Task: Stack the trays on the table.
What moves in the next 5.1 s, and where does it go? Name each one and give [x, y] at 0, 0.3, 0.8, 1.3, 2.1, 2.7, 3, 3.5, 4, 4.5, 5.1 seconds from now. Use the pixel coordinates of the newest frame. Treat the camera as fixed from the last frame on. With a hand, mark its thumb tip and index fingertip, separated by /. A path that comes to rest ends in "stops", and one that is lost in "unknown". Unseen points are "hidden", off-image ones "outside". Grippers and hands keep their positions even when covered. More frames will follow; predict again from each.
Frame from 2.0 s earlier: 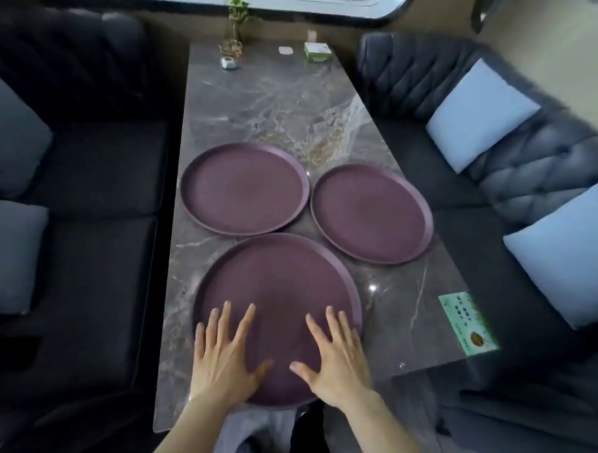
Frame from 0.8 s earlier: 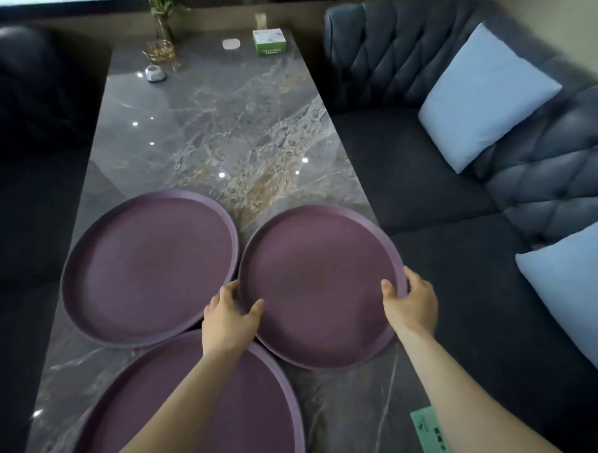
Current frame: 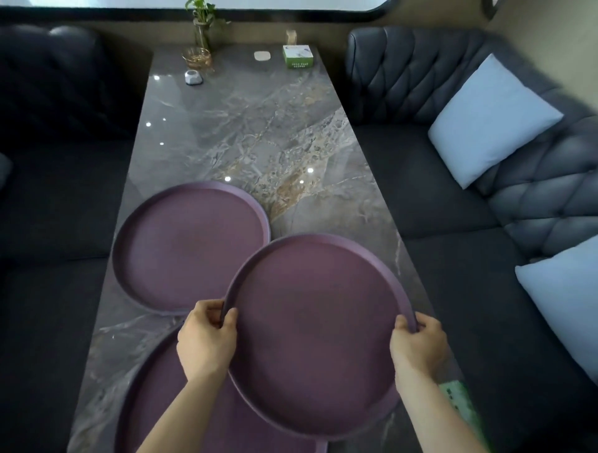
round purple tray: [320, 336] [255, 388] [245, 413] [251, 409] [286, 408] [286, 411] [286, 411] [286, 411] [286, 411] hidden hidden
round purple tray with brownish center: [191, 248] [191, 248] [191, 248] [191, 248] [191, 248] [191, 248] [191, 248] [189, 215] [207, 295] [247, 423] [251, 438]
left hand: [230, 308]/[223, 304] [141, 378]/[133, 372] [115, 421]/[112, 410] [117, 425]/[116, 415] [155, 432]/[148, 423] [139, 324]/[130, 325] [136, 265]/[107, 279] [123, 226]/[106, 230] [95, 292]/[86, 287] [144, 396]/[133, 394] [155, 411]/[147, 405]
right hand: [402, 318]/[412, 318] [342, 384]/[347, 382] [322, 422]/[322, 425] [323, 423]/[321, 429] [352, 413]/[353, 414] [314, 309]/[323, 299] [263, 240]/[286, 224] [259, 191]/[282, 195] [310, 266]/[316, 270] [355, 402]/[359, 406] [354, 420]/[358, 431]

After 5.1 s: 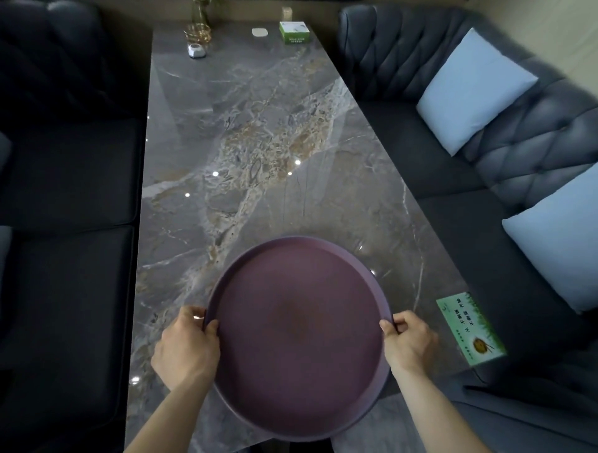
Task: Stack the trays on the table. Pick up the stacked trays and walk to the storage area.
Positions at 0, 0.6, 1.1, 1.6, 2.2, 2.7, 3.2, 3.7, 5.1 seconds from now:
round purple tray with brownish center: [298, 336] [300, 336] [299, 336] [300, 336] [291, 327] [204, 200] outside outside hidden
left hand: [213, 318]/[205, 313] [215, 316]/[205, 311] [217, 320]/[203, 313] [229, 317]/[206, 320] [224, 308]/[196, 309] [96, 179]/[2, 120] outside outside unknown
right hand: [384, 321]/[389, 326] [384, 322]/[389, 326] [385, 321]/[392, 326] [381, 319]/[394, 321] [357, 306]/[378, 316] [299, 157]/[377, 144] outside outside unknown

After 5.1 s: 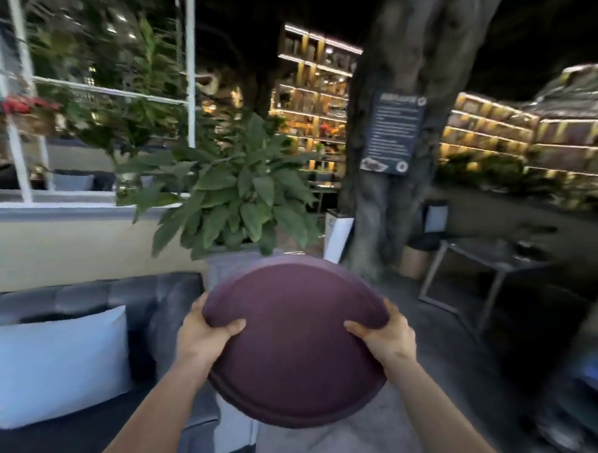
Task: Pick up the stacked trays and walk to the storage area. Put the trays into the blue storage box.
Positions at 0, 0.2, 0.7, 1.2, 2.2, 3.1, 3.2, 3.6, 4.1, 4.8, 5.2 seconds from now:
round purple tray with brownish center: [297, 339] [387, 351] outside outside outside outside outside outside outside stops
left hand: [244, 324]/[213, 297] [341, 328]/[309, 294] [595, 386]/[536, 331] outside outside outside outside outside outside stops
right hand: [344, 320]/[382, 298] [442, 343]/[488, 329] outside outside outside outside outside outside outside outside outside

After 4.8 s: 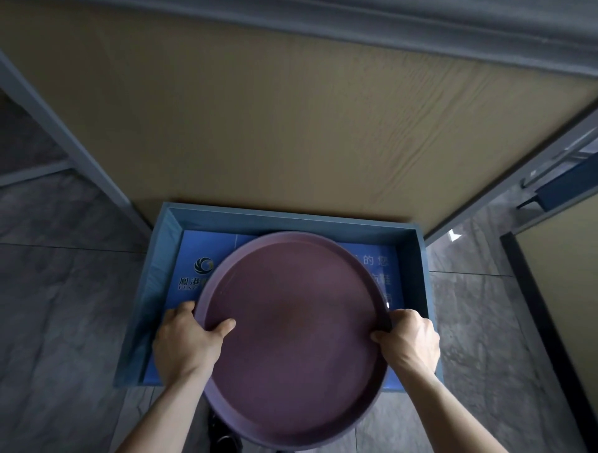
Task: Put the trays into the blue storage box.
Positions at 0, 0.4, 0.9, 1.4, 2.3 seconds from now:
left hand: [235, 322]/[200, 316] [236, 321]/[201, 318] [201, 315]/[196, 310] [216, 321]/[195, 295] [291, 369]/[265, 293]
right hand: [373, 333]/[381, 321] [372, 333]/[387, 321] [379, 334]/[383, 320] [365, 335]/[388, 291] [312, 369]/[342, 294]

